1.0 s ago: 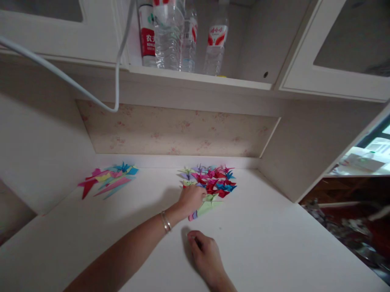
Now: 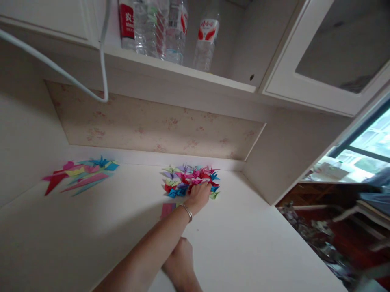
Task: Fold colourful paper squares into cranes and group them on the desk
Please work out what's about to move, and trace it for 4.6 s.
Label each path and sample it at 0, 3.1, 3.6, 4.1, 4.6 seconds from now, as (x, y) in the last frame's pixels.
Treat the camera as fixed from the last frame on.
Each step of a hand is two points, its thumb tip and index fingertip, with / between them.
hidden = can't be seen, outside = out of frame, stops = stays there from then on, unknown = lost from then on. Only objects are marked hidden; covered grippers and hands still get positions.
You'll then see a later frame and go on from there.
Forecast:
pink paper airplane: (87, 182) (86, 174) (133, 215) (133, 215) (130, 213)
left hand: (211, 191)/(211, 190) (122, 221)/(122, 219) (124, 215)/(129, 218) (127, 221)/(134, 211) (124, 219)/(132, 210)
right hand: (165, 244)/(161, 250) (89, 189)/(91, 186) (149, 223)/(146, 216) (153, 211)/(159, 207) (154, 210)/(160, 205)

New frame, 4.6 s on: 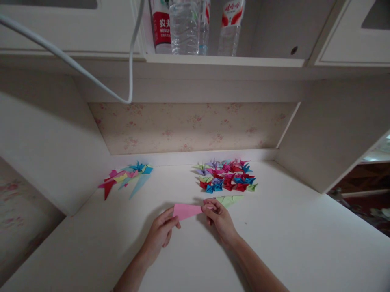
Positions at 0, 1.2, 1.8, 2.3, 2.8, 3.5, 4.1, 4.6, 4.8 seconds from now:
pink paper airplane: (187, 211) (236, 194) (229, 202) (229, 202) (237, 202) stops
light blue paper airplane: (140, 184) (140, 184) (140, 184) (140, 184) (140, 184) (148, 181) (195, 210) (200, 231) (200, 221)
left hand: (179, 216)/(182, 208) (182, 218)/(183, 215) (183, 221)/(185, 220) (183, 221)/(185, 220) (164, 205)/(166, 204) (141, 193)/(145, 186) (195, 215)/(196, 215) (191, 214)/(192, 214) (191, 217)/(190, 218)
right hand: (204, 206)/(206, 202) (247, 190)/(256, 187) (238, 195)/(243, 187) (239, 197)/(240, 193) (217, 204)/(215, 204) (200, 227)/(196, 231) unknown

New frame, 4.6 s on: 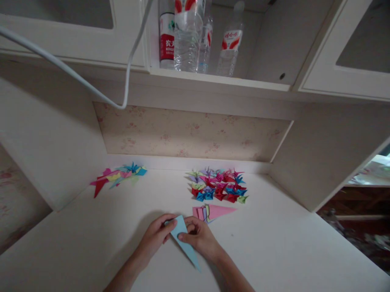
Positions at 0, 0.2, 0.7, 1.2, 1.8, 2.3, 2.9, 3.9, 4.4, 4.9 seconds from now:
light blue paper airplane: (184, 238) (185, 228) (183, 217) (203, 196) (227, 209) (227, 210) (226, 212) stops
left hand: (177, 220)/(178, 220) (177, 222)/(176, 224) (175, 220)/(174, 218) (199, 200)/(198, 198) (222, 205)/(225, 205) (222, 204)/(224, 205) (220, 207)/(222, 206) (170, 220)/(170, 221) (164, 230)/(169, 232) (165, 232)/(168, 234)
right hand: (180, 235)/(180, 226) (192, 216)/(187, 215) (180, 231)/(178, 237) (179, 240)/(173, 245) (181, 240)/(176, 244) (181, 238)/(177, 243) (182, 239)/(175, 239) (181, 236)/(175, 240) stops

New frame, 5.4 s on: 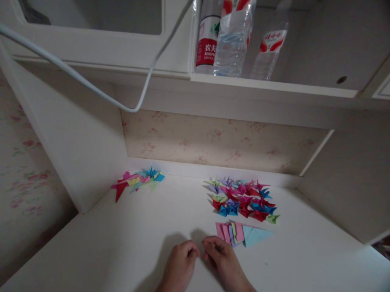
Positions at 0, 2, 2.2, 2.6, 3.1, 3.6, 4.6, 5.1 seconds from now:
small pink paper boat: hidden (144, 186) (155, 195) (209, 235) (204, 241) (199, 237) (200, 231) (197, 229)
right hand: (203, 242)/(201, 250) (148, 186)/(148, 185) (161, 193)/(162, 190) (212, 228)/(211, 231) (212, 236)/(211, 239) (208, 236)/(202, 237) (209, 233)/(204, 239) (206, 235)/(202, 237)

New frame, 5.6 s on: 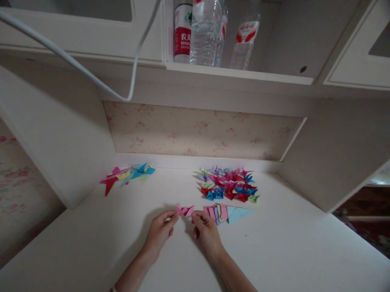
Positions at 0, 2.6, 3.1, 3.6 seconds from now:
small pink paper boat: (185, 211) hidden (262, 187) (261, 188)
left hand: (180, 213)/(180, 213) (182, 216)/(181, 219) (182, 216)/(181, 219) (182, 217)/(183, 221)

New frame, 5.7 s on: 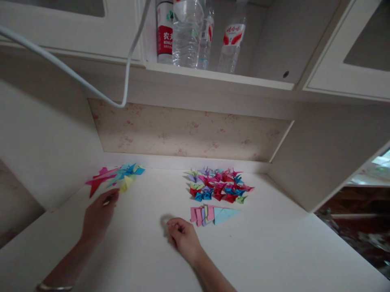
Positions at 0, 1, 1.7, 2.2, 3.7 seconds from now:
right hand: (168, 223)/(166, 226) (177, 217)/(173, 221) (180, 214)/(177, 217) (180, 214)/(177, 217) (183, 211)/(181, 216)

